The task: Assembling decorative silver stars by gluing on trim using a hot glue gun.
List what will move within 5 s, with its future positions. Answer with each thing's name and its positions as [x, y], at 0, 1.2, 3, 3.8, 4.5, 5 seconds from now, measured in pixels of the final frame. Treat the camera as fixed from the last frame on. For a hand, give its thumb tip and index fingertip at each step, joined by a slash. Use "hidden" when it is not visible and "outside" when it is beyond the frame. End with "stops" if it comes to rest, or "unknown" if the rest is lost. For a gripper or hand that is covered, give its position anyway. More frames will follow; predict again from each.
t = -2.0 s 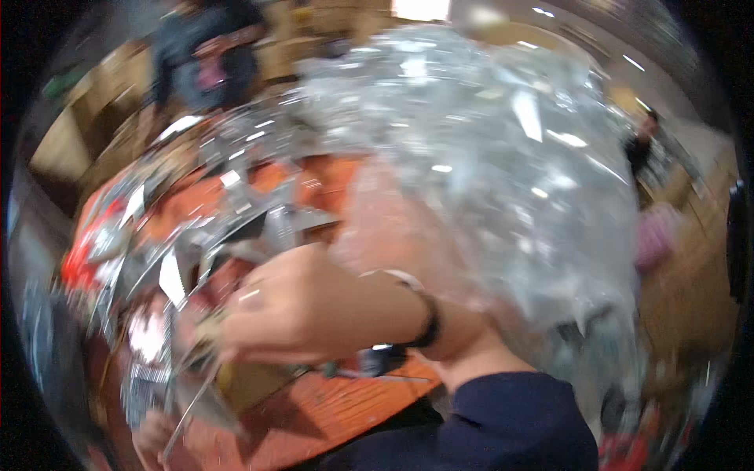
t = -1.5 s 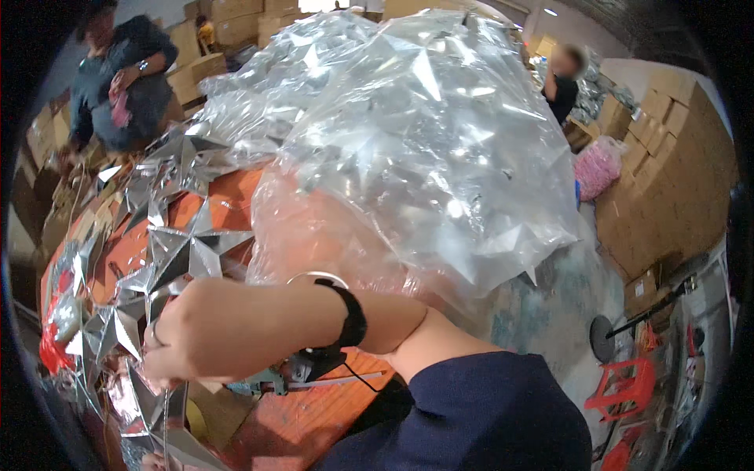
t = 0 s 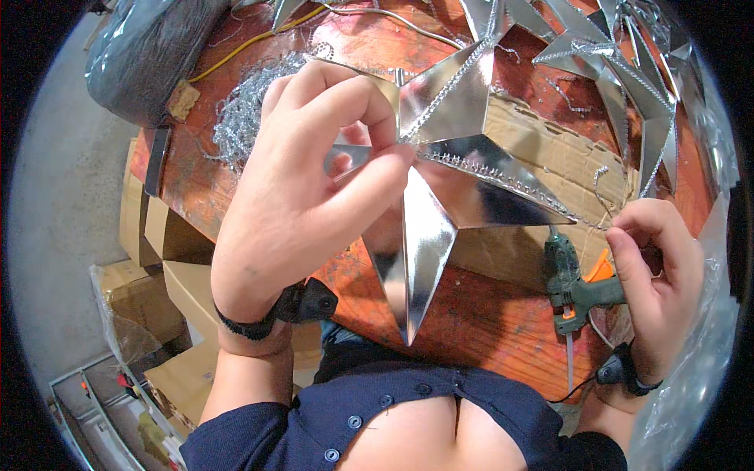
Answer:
silver five-pointed star: [412, 159] [422, 158] [429, 164] [422, 164] [433, 155] [401, 172]
silver beaded trim strand: [501, 181] [504, 188] [490, 196] [498, 187] [506, 170] [484, 185]
left hand: [385, 160]/[357, 144] [396, 144]/[401, 88] [377, 134]/[381, 95] [392, 134]/[398, 108] [395, 137]/[407, 106] [379, 131]/[392, 105]
right hand: [616, 235]/[623, 230] [609, 233]/[613, 232] [587, 245]/[595, 238] [590, 230]/[591, 201] [565, 226]/[562, 222] unknown

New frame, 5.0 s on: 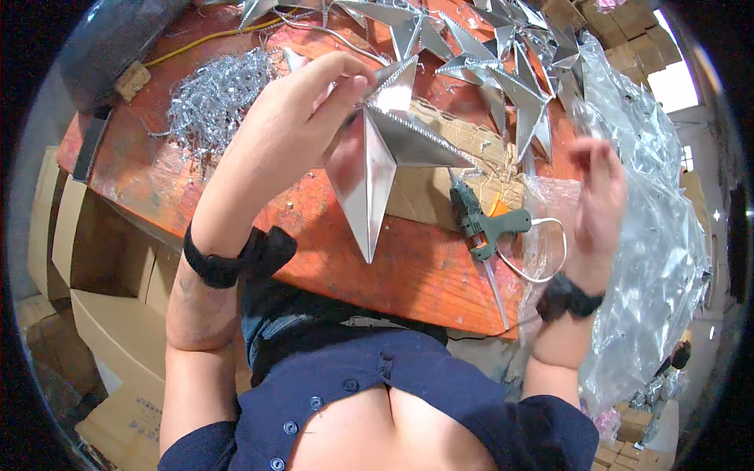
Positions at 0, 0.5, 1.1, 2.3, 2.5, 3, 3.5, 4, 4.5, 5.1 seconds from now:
silver five-pointed star: [368, 112] [375, 109] [375, 109] [373, 147] [375, 148] [373, 156] [376, 125] stops
green hot glue gun: [481, 221] [481, 221] [481, 221] [481, 221] [481, 221] [481, 221] [481, 221] [551, 219] [506, 143] [462, 130]
silver beaded trim strand: [415, 127] [430, 130] [430, 130] [429, 166] [429, 166] [412, 191] [434, 135] [429, 136] [418, 141] [409, 139]
left hand: [351, 90]/[359, 78] outside [65, 258]/[85, 284] [284, 202]/[263, 167] [287, 208]/[261, 166] [285, 214]/[260, 169] [256, 209]/[258, 172] [287, 207]/[268, 167] [299, 220]/[274, 171] [303, 220]/[276, 166]
right hand: [599, 152]/[564, 149] [556, 468]/[542, 450] [528, 341]/[520, 316] [508, 234]/[513, 213] [476, 200]/[486, 160] [451, 191]/[446, 159] [520, 243]/[509, 212] [559, 249]/[559, 213] [566, 172]/[536, 135] [478, 154]/[485, 147]

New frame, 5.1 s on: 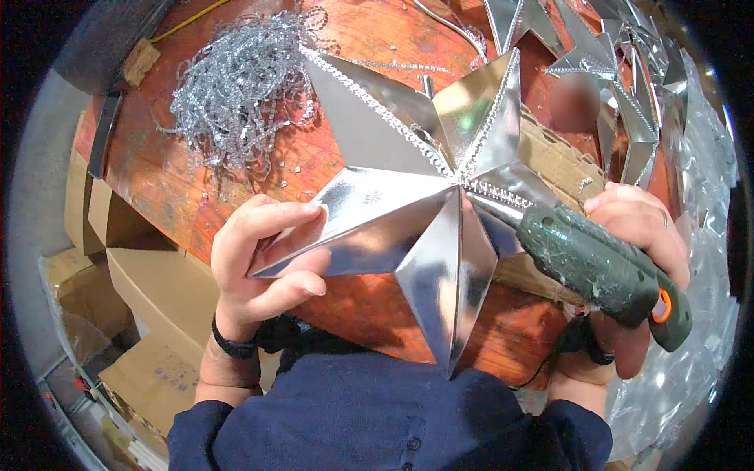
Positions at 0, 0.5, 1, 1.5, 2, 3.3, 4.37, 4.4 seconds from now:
green hot glue gun: [593, 266] [582, 257] [586, 273] [586, 290] [572, 339] [558, 364] [543, 397] [543, 397]
silver beaded trim strand: [501, 194] [496, 194] [519, 201] [523, 203] [525, 203] [527, 194] [534, 181] [536, 181]
left hand: [337, 289]/[303, 203] [332, 293]/[299, 202] [329, 294]/[297, 200] [328, 295]/[296, 202] [328, 291]/[294, 198] [323, 275]/[286, 187] [319, 259]/[291, 180] [320, 257]/[291, 179]
right hand: [593, 281]/[599, 242] [593, 275]/[597, 243] [590, 289]/[604, 244] [583, 306]/[607, 259] [573, 318]/[578, 306] [558, 368]/[581, 331] [545, 424]/[573, 354] [547, 415]/[573, 355]

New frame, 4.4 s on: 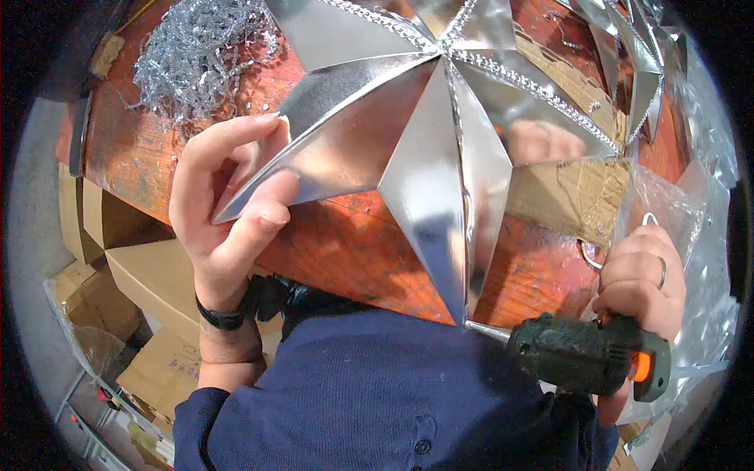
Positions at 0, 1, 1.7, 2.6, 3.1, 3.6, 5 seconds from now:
silver five-pointed star: [436, 77] [425, 76] [393, 67] stops
green hot glue gun: [580, 354] [570, 248] stops
silver beaded trim strand: [540, 92] [505, 41] outside stops
left hand: [288, 195]/[253, 116] [300, 294]/[282, 203] [169, 241]/[134, 197] [105, 97]/[105, 88] [174, 131]/[166, 125] unknown
right hand: [580, 377]/[605, 301] [572, 267]/[591, 235] [608, 313]/[602, 283] [613, 377]/[625, 361] [619, 391]/[631, 369] [623, 396]/[637, 378] unknown

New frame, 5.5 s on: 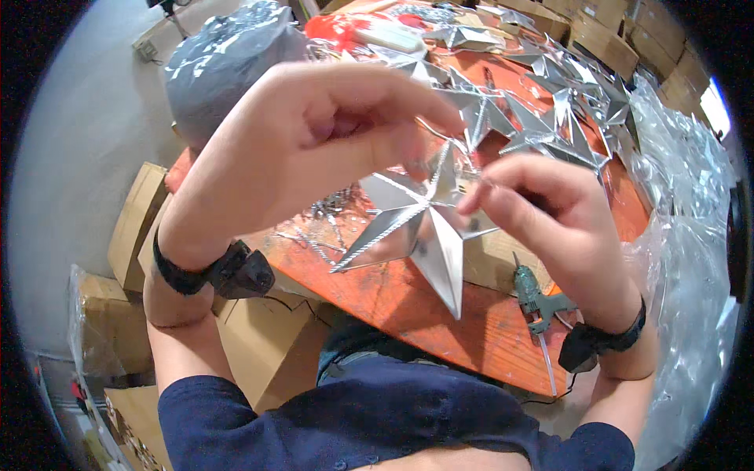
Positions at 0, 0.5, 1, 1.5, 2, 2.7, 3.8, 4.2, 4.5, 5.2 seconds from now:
silver beaded trim strand: [454, 147] [491, 201] [538, 197] [534, 222] [512, 212] [484, 197] [472, 207] [476, 211] [475, 213] [481, 211]
left hand: [416, 147]/[437, 124] [421, 201]/[433, 193] [529, 193]/[529, 187] [505, 231]/[501, 250] [466, 223]/[454, 225] [431, 190]/[439, 179] [406, 186]/[423, 149] [412, 208]/[428, 155] [409, 211]/[419, 151] [418, 209]/[419, 147]
right hand: [490, 201]/[469, 210] [551, 216]/[549, 217] [537, 230]/[541, 212] [549, 227]/[554, 208] [549, 221]/[558, 211] [540, 227]/[553, 221] [527, 238]/[539, 229] [528, 228]/[538, 223] [541, 219]/[540, 221] [551, 210]/[555, 213]

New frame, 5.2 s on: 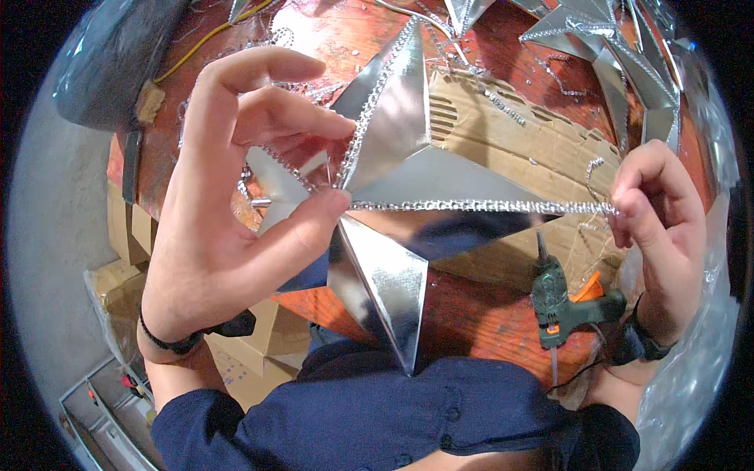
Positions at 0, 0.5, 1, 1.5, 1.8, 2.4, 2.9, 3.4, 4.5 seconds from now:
silver five-pointed star: [350, 210] [356, 209] [354, 211] [350, 210] [348, 214] [345, 192] stops
green hot glue gun: [558, 305] [558, 305] [558, 305] [558, 305] [558, 305] [550, 295] [624, 311] [573, 226] [532, 255]
silver beaded trim strand: [471, 206] [459, 208] [460, 208] [455, 207] [455, 208] [456, 183] stops
left hand: [326, 202]/[307, 59] [326, 198]/[299, 60] [317, 200]/[296, 67] [322, 200]/[298, 69] [320, 198]/[300, 70] [202, 103]/[256, 39] [176, 106]/[173, 88] [194, 111]/[170, 100] [187, 126]/[167, 105]
right hand: [624, 199]/[624, 194] [582, 217]/[588, 207] [577, 217]/[582, 208] [570, 214]/[563, 205] [571, 212]/[563, 202] [577, 324]/[581, 291] [618, 342]/[629, 289] outside/[590, 151] [580, 458]/[574, 204]

